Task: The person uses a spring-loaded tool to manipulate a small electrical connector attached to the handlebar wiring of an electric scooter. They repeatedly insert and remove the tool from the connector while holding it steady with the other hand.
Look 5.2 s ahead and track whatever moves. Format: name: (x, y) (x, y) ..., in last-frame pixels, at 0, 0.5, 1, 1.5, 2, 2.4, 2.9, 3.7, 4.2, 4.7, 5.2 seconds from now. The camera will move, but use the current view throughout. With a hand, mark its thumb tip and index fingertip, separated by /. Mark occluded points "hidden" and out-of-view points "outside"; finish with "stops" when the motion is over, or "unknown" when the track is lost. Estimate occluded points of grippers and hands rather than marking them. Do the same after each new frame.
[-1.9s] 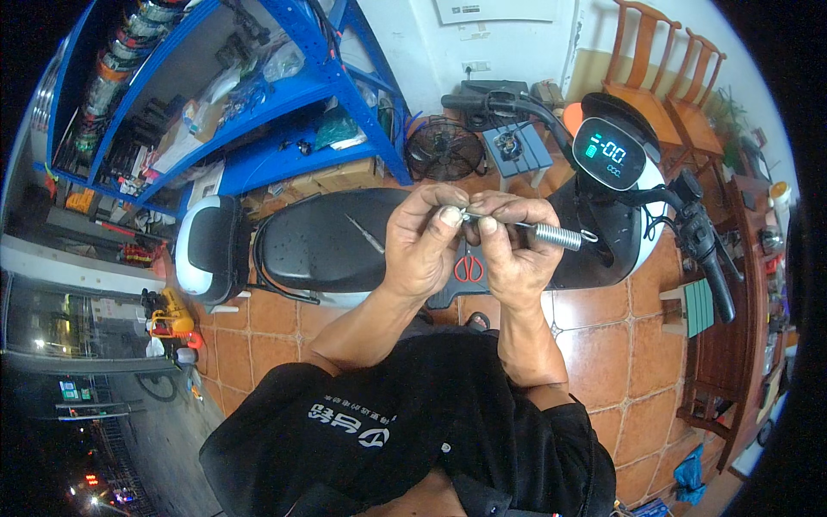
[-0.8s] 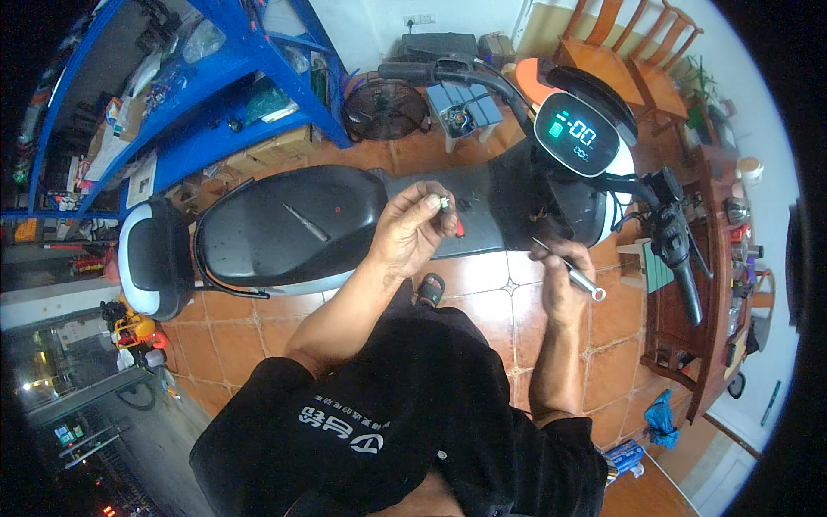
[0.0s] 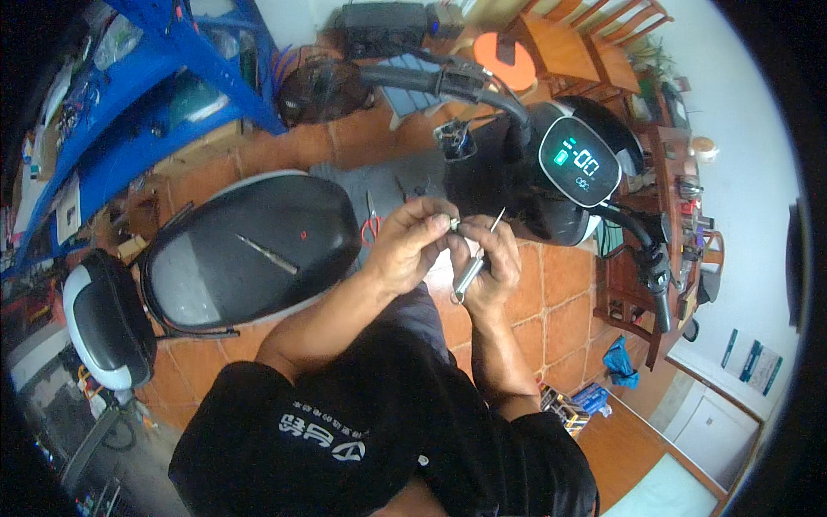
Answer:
metal coil spring tool with pointed tip: (470, 273) (478, 264) (468, 258) (458, 252) (483, 210) (461, 174) (494, 200) (516, 196) (505, 191) (499, 189) (496, 189)
small white connector piece: (454, 224) (463, 223) (464, 222) (449, 209) (411, 162) (432, 138) (449, 141) stops
black wired switch housing with connector: (454, 140) (454, 140) (454, 140) (454, 140) (454, 140) (454, 133) (461, 142) (468, 144) stops
left hand: (437, 217)/(447, 212) (450, 221)/(459, 214) (449, 221)/(459, 210) (436, 205)/(445, 202) (402, 159)/(410, 158) (423, 134)/(430, 135) (439, 134)/(447, 133) (445, 126)/(451, 128) stops

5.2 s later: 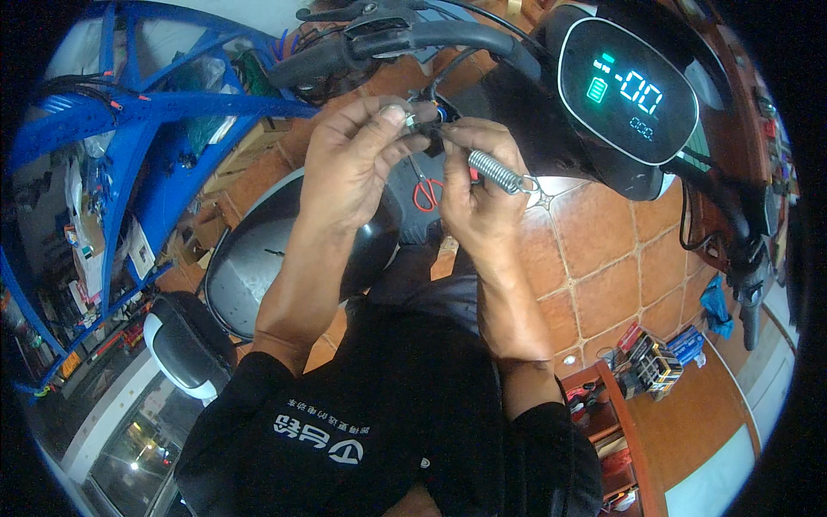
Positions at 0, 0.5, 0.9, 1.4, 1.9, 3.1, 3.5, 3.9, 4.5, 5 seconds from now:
metal coil spring tool with pointed tip: (492, 171) (503, 176) (492, 178) (498, 170) (491, 166) (489, 154) (488, 147) (483, 148) stops
small white connector piece: (410, 120) (405, 116) (411, 120) (397, 115) (400, 121) (395, 119) stops
left hand: (391, 110)/(407, 105) (386, 107)/(402, 101) (393, 113)/(406, 104) (375, 108)/(392, 100) (383, 111)/(396, 104) (378, 109)/(390, 107) (374, 107)/(390, 104) (374, 109)/(388, 102) (372, 107)/(390, 97) (370, 107)/(389, 96)

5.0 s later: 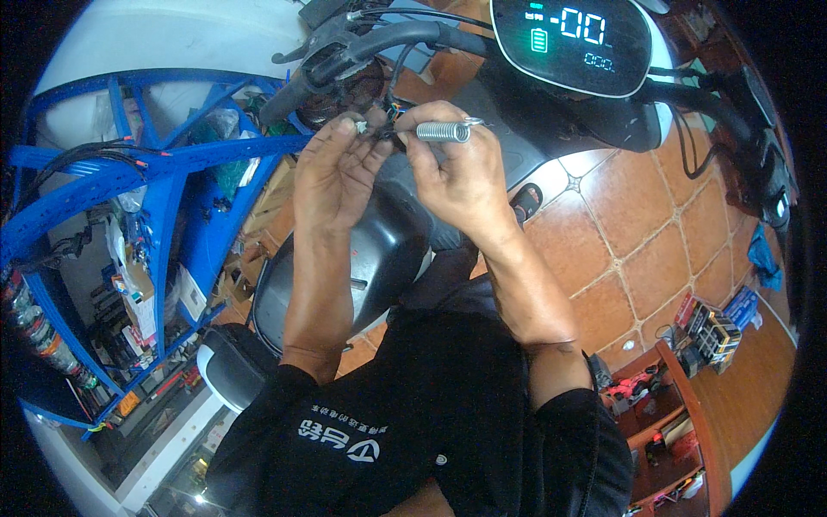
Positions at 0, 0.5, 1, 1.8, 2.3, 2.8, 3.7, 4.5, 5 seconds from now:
metal coil spring tool with pointed tip: (441, 132) (442, 133) (443, 130) (443, 130) (444, 130) (444, 128) (453, 156) (451, 147) (443, 147)

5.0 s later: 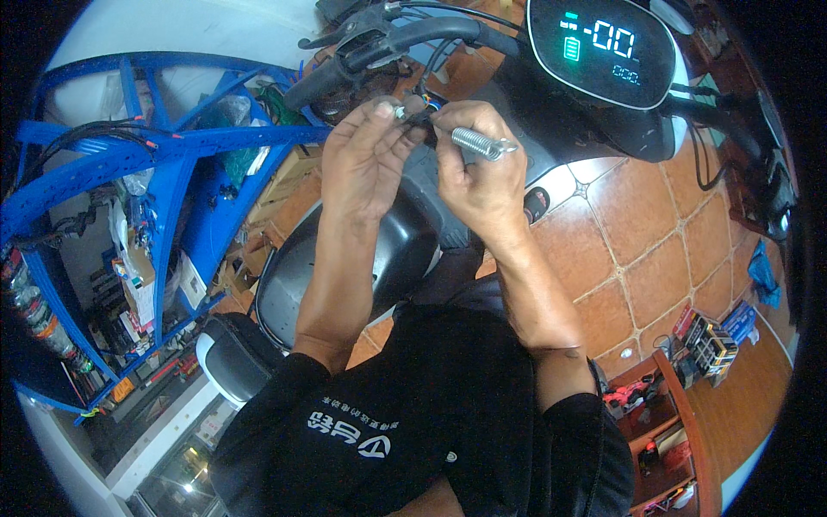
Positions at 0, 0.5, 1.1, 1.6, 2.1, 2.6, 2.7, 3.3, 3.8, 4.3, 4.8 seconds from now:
metal coil spring tool with pointed tip: (476, 142) (471, 142) (497, 136) (474, 137) (480, 130) (476, 131) (480, 129) (481, 128) (470, 135) (489, 146) (470, 144)

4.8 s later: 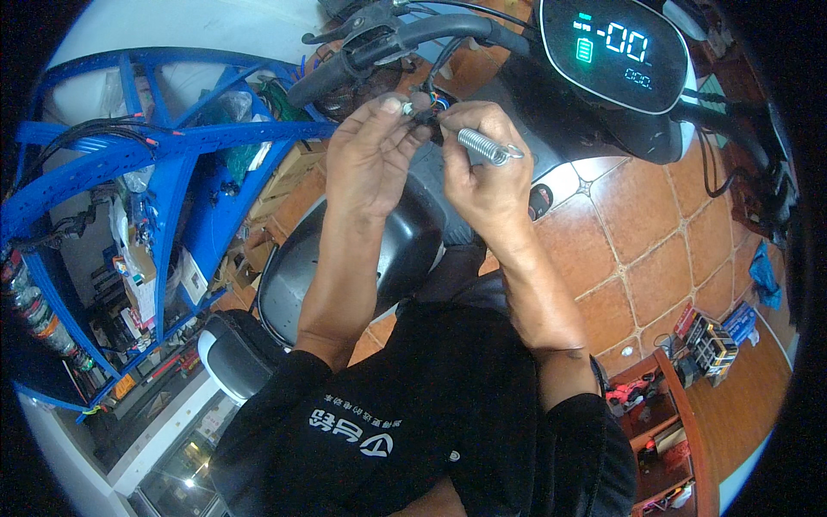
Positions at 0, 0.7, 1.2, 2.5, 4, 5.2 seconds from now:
metal coil spring tool with pointed tip: (481, 145) (479, 141) (482, 140) (479, 151) (496, 126) (566, 181)
small white connector piece: (407, 109) (407, 110) (407, 109) (408, 110) (406, 107) (401, 128)
left hand: (388, 104)/(400, 99) (388, 106)/(400, 101) (388, 105)/(401, 100) (389, 106)/(399, 100) (388, 104)/(398, 99) (378, 125)/(393, 118)
right hand: (450, 132)/(456, 123) (450, 130)/(455, 123) (450, 131)/(456, 122) (450, 131)/(454, 126) (453, 126)/(458, 120) (498, 156)/(520, 151)

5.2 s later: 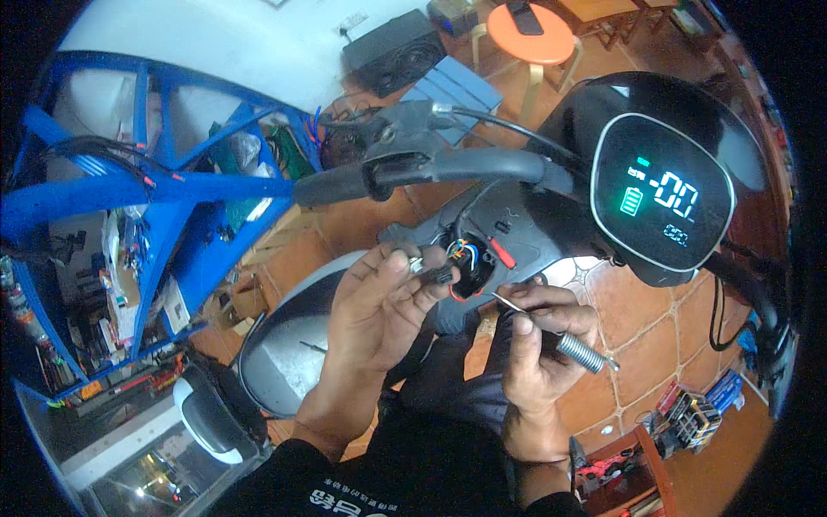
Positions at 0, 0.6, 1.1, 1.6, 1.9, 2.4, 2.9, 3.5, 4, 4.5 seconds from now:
metal coil spring tool with pointed tip: (579, 352) (509, 303) (507, 283) (509, 271) (507, 276) (504, 267) (497, 268) (502, 265) (498, 262) (494, 263)
small white connector piece: (416, 265) (413, 243) (416, 243) (416, 236) (416, 239) (411, 234) stops
black wired switch housing with connector: (459, 266) (446, 244) (446, 246) (445, 241) (446, 242) (440, 237) stops
left hand: (391, 258)/(408, 251) (388, 242)/(406, 234) (393, 235)/(408, 232) (393, 231)/(407, 224) (394, 228)/(407, 221) (391, 225)/(407, 215) stops
right hand: (515, 315)/(539, 313) (460, 277)/(472, 272) (466, 271)/(474, 269) (467, 267)/(473, 265) (469, 267)/(474, 266) (466, 263)/(473, 264) (466, 263)/(468, 260) stops

